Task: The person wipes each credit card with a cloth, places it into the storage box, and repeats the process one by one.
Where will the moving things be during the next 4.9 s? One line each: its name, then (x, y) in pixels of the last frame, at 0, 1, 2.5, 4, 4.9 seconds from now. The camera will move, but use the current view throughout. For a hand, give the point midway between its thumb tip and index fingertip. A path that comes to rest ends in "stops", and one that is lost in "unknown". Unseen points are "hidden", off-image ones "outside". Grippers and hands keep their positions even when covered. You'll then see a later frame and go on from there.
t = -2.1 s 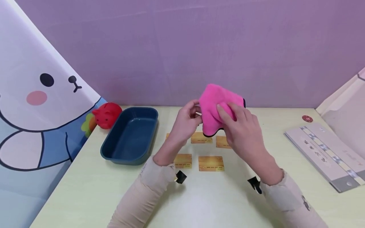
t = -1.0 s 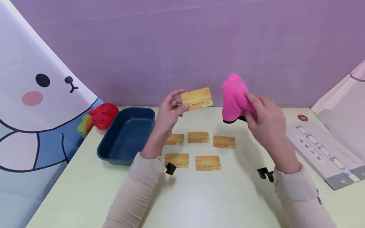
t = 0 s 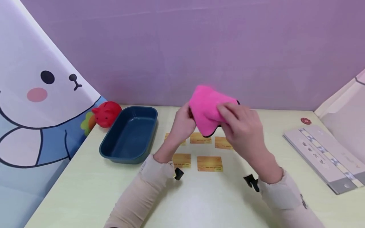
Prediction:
pink cloth with black trim: (209, 110) (234, 101) (248, 91) (245, 96) (209, 110)
left hand: (200, 111) (197, 101) (197, 100) (199, 100) (203, 107)
right hand: (220, 112) (245, 102) (261, 95) (256, 98) (209, 118)

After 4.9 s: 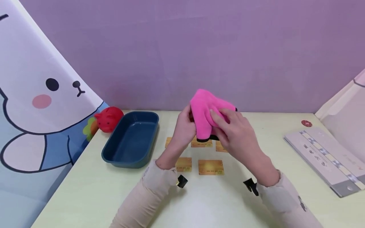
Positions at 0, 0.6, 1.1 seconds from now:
pink cloth with black trim: (209, 113) (214, 112) (223, 107)
right hand: (209, 121) (217, 118) (231, 110)

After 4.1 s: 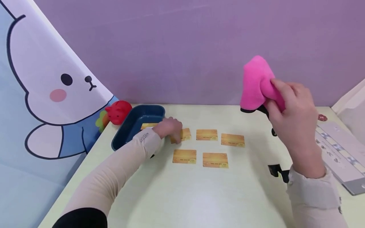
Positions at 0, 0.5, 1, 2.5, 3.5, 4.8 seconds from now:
pink cloth with black trim: (258, 84) (258, 85) (258, 85) (220, 104) (227, 93) (233, 100)
gold credit card: (182, 135) (191, 126) (207, 96) hidden (209, 104) (212, 106)
left hand: (176, 137) (187, 129) (200, 95) (209, 103) (205, 100) (205, 101)
right hand: (272, 89) (272, 89) (271, 89) (224, 109) (239, 97) (241, 104)

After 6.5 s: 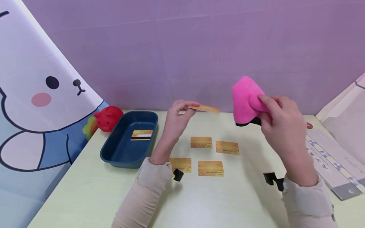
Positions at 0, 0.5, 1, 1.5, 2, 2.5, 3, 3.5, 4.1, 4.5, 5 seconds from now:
pink cloth with black trim: (248, 101) (245, 99) (215, 114) (225, 109) (247, 97) (212, 115) (214, 115) (216, 115) (217, 113) (221, 111) (231, 107)
gold credit card: (204, 109) (208, 105) (208, 110) (209, 114) (210, 109) hidden hidden hidden hidden hidden (213, 113)
left hand: (197, 106) (197, 102) (205, 113) (206, 110) (200, 105) (207, 115) (207, 114) (206, 113) (207, 112) (208, 111) (207, 108)
right hand: (263, 103) (261, 101) (220, 117) (233, 112) (258, 99) (215, 120) (217, 120) (220, 118) (222, 117) (228, 114) (241, 109)

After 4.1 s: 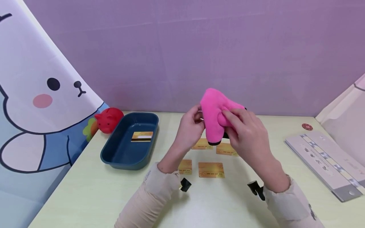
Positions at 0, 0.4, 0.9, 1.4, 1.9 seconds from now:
pink cloth with black trim: (217, 115) (221, 112) (231, 109) (239, 106) (243, 104)
gold credit card: hidden hidden (213, 114) (213, 111) (176, 99)
left hand: (207, 114) (209, 112) (207, 109) (201, 105) (162, 93)
right hand: (222, 119) (228, 116) (241, 110) (250, 108) (256, 106)

